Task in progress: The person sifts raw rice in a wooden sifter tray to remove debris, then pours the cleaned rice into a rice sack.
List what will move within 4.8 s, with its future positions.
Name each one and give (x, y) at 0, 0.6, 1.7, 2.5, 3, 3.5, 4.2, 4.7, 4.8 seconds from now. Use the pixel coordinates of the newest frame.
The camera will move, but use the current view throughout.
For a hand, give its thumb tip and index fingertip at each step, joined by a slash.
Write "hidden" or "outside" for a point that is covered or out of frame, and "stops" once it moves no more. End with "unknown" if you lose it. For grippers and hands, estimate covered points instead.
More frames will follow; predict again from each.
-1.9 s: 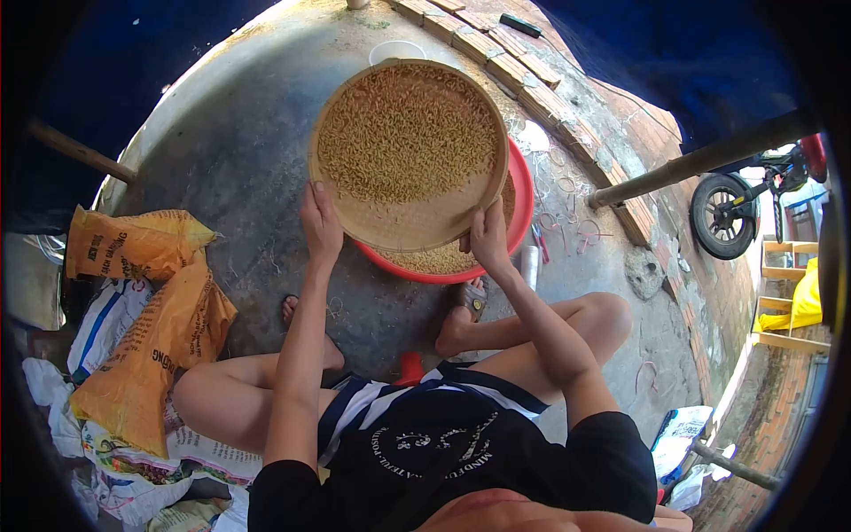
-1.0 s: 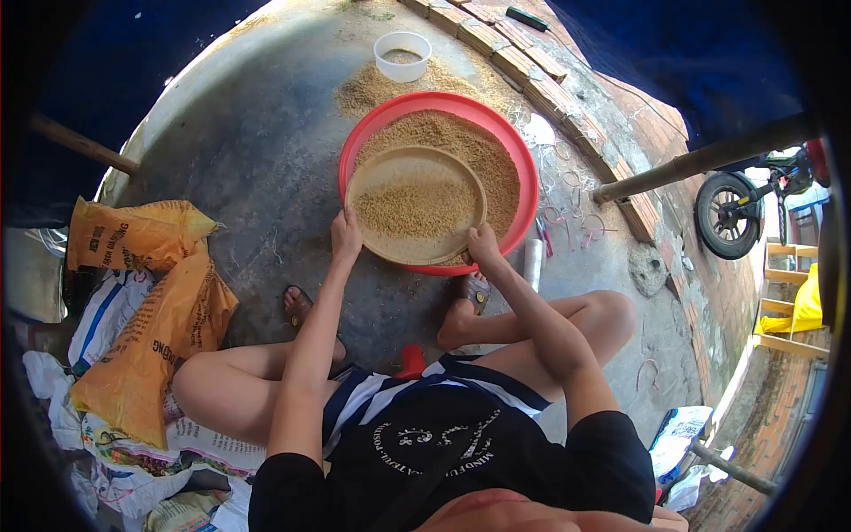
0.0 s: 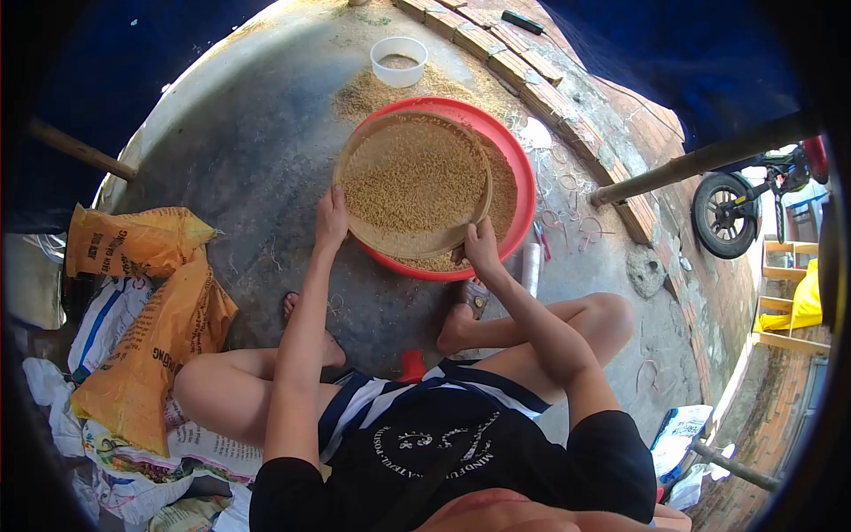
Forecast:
round woven sifter tray: (412, 186) (406, 203) (405, 189) (400, 186) (398, 192) (406, 208) (407, 194) (406, 211) (404, 195)
left hand: (337, 185)/(345, 190) (332, 205)/(344, 206) (335, 192)/(340, 192) (328, 197)/(334, 200) (338, 197)/(348, 208) (347, 219)/(352, 223) (341, 212)/(342, 211) (348, 226)/(349, 234) (340, 215)/(338, 217)
right hand: (472, 221)/(468, 218) (457, 237)/(454, 230) (466, 223)/(465, 223) (463, 217)/(460, 215) (460, 214)/(455, 220) (461, 232)/(460, 236) (466, 223)/(469, 224) (457, 236)/(460, 241) (464, 220)/(470, 218)

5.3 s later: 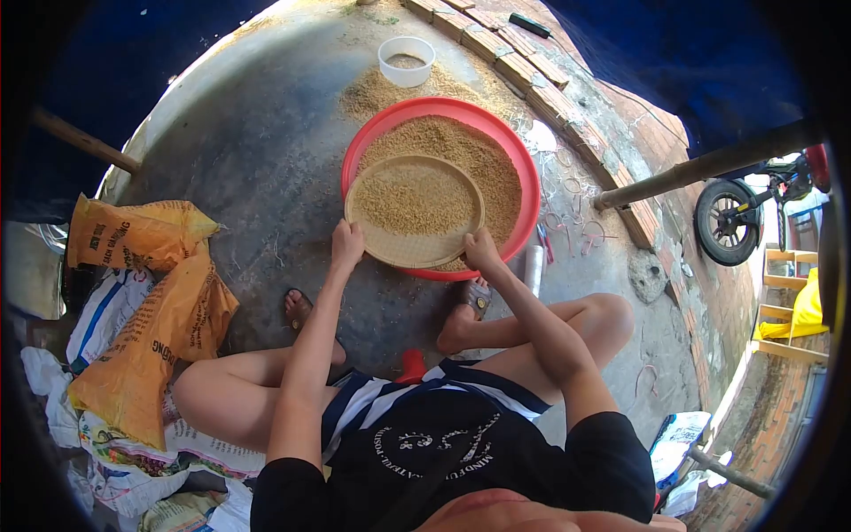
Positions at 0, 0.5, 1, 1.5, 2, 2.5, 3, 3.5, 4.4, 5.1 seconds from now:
round woven sifter tray: (415, 210) (412, 214) (409, 193) (412, 155) (410, 170) (411, 206) (415, 215) (425, 205) (408, 200) (413, 206)
left hand: (353, 223)/(353, 228) (353, 225)/(351, 230) (346, 212)/(346, 211) (336, 193)/(338, 187) (336, 196)/(337, 188) (350, 219)/(350, 227) (357, 225)/(359, 231) (360, 204)/(361, 204) (344, 204)/(350, 212) (354, 220)/(355, 224)
right hand: (463, 239)/(466, 241) (462, 236)/(464, 239) (469, 221)/(468, 218) (477, 204)/(481, 192) (474, 212)/(474, 205) (464, 233)/(461, 233) (468, 236)/(465, 235) (474, 239)/(469, 243) (462, 231)/(460, 233) (466, 236)/(465, 241)

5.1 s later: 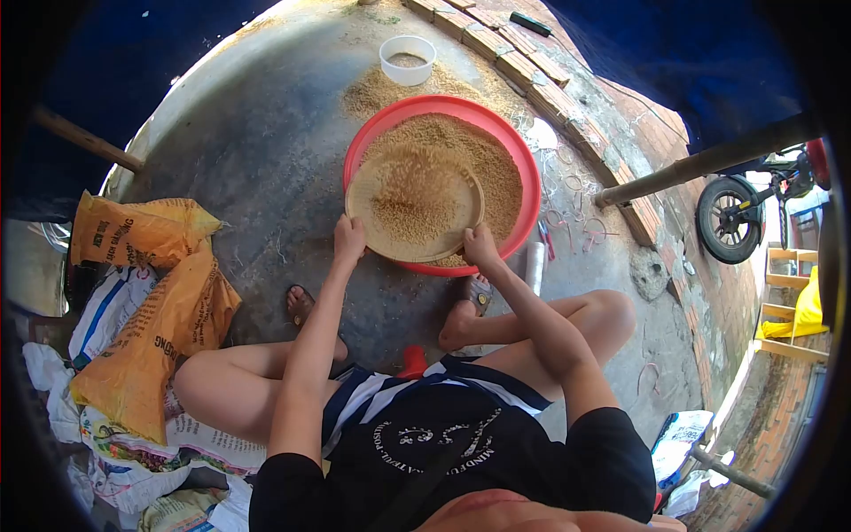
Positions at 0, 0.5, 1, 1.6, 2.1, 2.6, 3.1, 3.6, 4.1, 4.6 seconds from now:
round woven sifter tray: (414, 202) (412, 186) (413, 145) (411, 148) (407, 171) (412, 199) (413, 209) (413, 188) (408, 156) (423, 175)
left hand: (355, 216)/(356, 220) (345, 200)/(344, 197) (335, 185)/(335, 171) (334, 182)/(337, 177) (340, 195)/(338, 196) (354, 218)/(354, 227) (354, 222)/(354, 232) (350, 204)/(352, 208) (336, 188)/(336, 184) (351, 185)/(352, 186)
right hand: (467, 232)/(466, 237) (466, 213)/(470, 211) (482, 201)/(483, 197) (475, 201)/(477, 191) (469, 212)/(469, 206) (464, 223)/(469, 225) (463, 233)/(465, 238) (470, 213)/(473, 209) (471, 203)/(472, 197) (478, 222)/(470, 222)

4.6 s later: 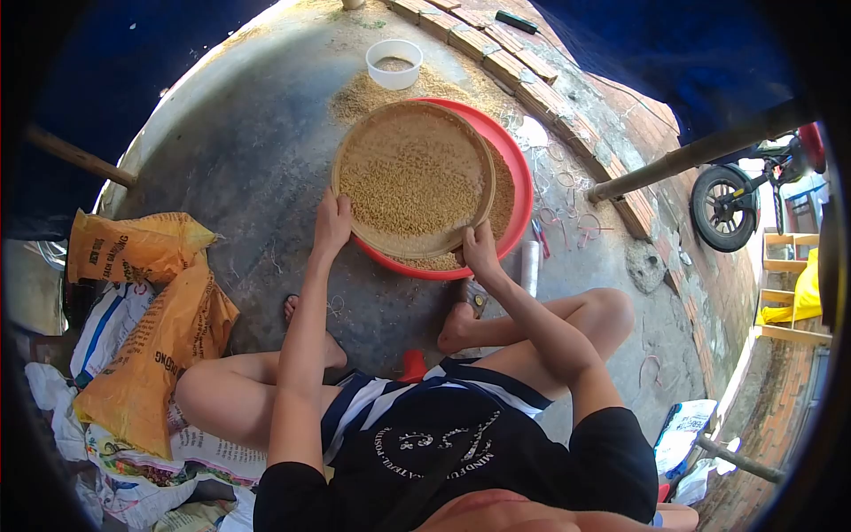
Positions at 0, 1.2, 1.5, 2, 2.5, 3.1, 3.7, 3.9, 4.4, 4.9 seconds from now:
round woven sifter tray: (414, 180) (391, 201) (374, 201) (342, 214) (267, 216) (196, 231) (84, 316) (96, 386) (106, 336) (82, 334)
orange rice sack: (154, 355) (154, 355) (154, 355) (154, 355) (154, 355) (152, 358) (135, 343) (143, 366) (128, 349) (118, 354)
left hand: (342, 193)/(342, 194) (330, 227)/(338, 227) (311, 230)/(316, 227) (285, 241)/(294, 237) (212, 246)/(223, 250) (105, 407)/(104, 418) (133, 314)/(120, 290) (125, 342)/(109, 318) (173, 396)/(138, 365) (153, 384)/(143, 382)
right hand: (470, 225)/(462, 225) (451, 230)/(453, 228) (434, 232)/(435, 227) (398, 229)/(394, 235) (324, 216)/(322, 221) (244, 221)/(246, 223) (110, 274)/(113, 276) (96, 328)/(100, 330) (114, 311)/(119, 313) (99, 326)/(102, 310)

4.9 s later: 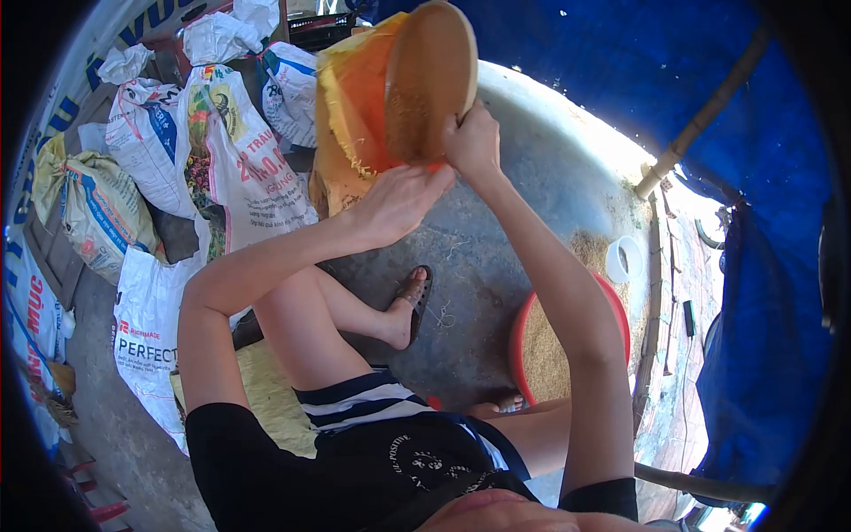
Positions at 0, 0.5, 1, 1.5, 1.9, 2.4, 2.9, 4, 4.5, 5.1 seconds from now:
round woven sifter tray: (431, 85) (386, 74) (546, 74) (640, 246) (633, 338) (614, 336) (583, 340) (576, 351) (596, 345) (580, 352)
orange rice sack: (372, 120) (372, 131) (366, 134) (339, 162) (383, 161) stops
left hand: (433, 192)/(442, 183) (419, 171)/(422, 158) (348, 58)/(348, 44) (274, 95)/(273, 87) (466, 77)/(475, 64) (543, 303)/(545, 274) (548, 304)/(534, 279) (550, 297)/(532, 281) (587, 301)/(580, 311) (560, 312)/(547, 318)
right hand: (455, 114)/(463, 114) (442, 128)/(448, 104) (564, 113)/(556, 117) (639, 282)/(632, 284) (627, 363)/(625, 367) (611, 364)/(612, 364) (581, 370)/(572, 376) (563, 385)/(560, 388) (598, 385)/(597, 390) (584, 398)/(580, 399)

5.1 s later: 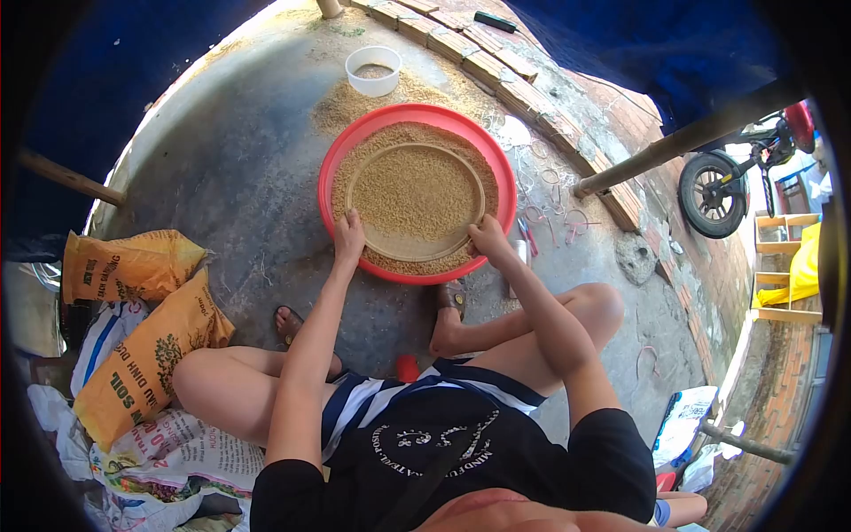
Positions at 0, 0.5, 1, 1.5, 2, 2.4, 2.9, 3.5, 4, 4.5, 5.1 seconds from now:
round woven sifter tray: (415, 202) (407, 202) (408, 181) (406, 157) (403, 172) (407, 213) (405, 202) (403, 194) (408, 188) (390, 197) (399, 159)
left hand: (354, 208)/(358, 220) (343, 211)/(346, 216) (339, 196)/(348, 191) (326, 188)/(338, 189) (330, 189)/(338, 194) (347, 215)/(349, 224) (342, 209)/(344, 214) (339, 204)/(343, 208) (340, 194)/(346, 205) (331, 201)/(345, 214) (324, 187)/(332, 185)
right hand: (471, 225)/(472, 226) (463, 223)/(467, 223) (468, 211)/(473, 209) (475, 202)/(478, 197) (468, 209)/(470, 204) (461, 232)/(462, 234) (461, 223)/(466, 223) (461, 217)/(462, 217) (467, 215)/(465, 220) (446, 220)/(446, 221) (463, 203)/(469, 199)

